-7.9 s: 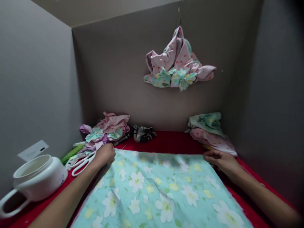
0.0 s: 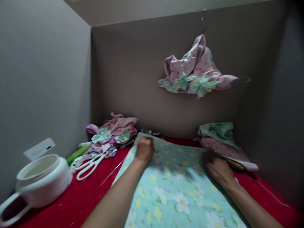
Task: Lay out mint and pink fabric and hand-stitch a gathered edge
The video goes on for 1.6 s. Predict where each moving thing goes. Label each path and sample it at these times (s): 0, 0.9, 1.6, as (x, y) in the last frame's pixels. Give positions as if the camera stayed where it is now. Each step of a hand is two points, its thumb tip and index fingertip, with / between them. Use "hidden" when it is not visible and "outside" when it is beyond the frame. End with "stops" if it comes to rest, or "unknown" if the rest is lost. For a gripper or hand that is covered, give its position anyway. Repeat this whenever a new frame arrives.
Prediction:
mint floral fabric: (176, 187) (178, 206) outside
left hand: (153, 144)/(151, 143) (140, 138)/(137, 141) outside
right hand: (205, 155)/(203, 154) (212, 158)/(220, 162) outside

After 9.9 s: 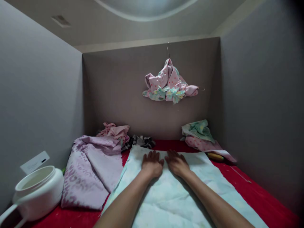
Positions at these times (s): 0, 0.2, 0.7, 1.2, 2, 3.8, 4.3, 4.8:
mint floral fabric: (169, 193) (169, 194) (170, 191) (168, 182) (169, 184) outside outside (163, 212)
black and white checked cloth: (142, 141) (142, 141) (142, 141) (148, 142) (140, 141) stops
left hand: (163, 161)/(160, 156) (149, 157)/(148, 151) (135, 149)/(135, 146) (147, 141)/(144, 139) (158, 158)/(155, 155) outside unknown
right hand: (166, 160)/(167, 154) (177, 157)/(179, 151) (191, 151)/(191, 147) (188, 150)/(188, 151) (181, 150)/(180, 153) unknown

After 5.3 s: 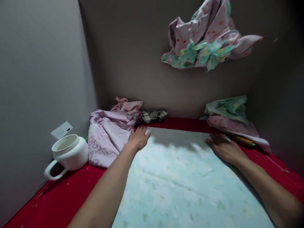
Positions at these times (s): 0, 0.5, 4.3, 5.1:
pink leopard-print fabric: (109, 136) (102, 138) (198, 154) hidden
left hand: (149, 133)/(147, 128) (127, 115)/(124, 111) unknown
right hand: (207, 141)/(210, 136) (209, 127)/(205, 128) (239, 128)/(232, 130) outside

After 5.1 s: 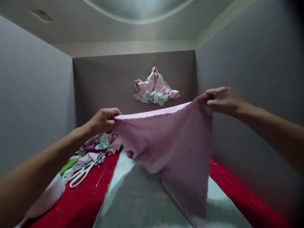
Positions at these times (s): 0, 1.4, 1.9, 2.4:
pink leopard-print fabric: (171, 149) (181, 178) (165, 189) (163, 178)
left hand: (114, 123)/(121, 120) (112, 123)/(112, 127) (125, 158)/(123, 161) (124, 150)/(121, 152)

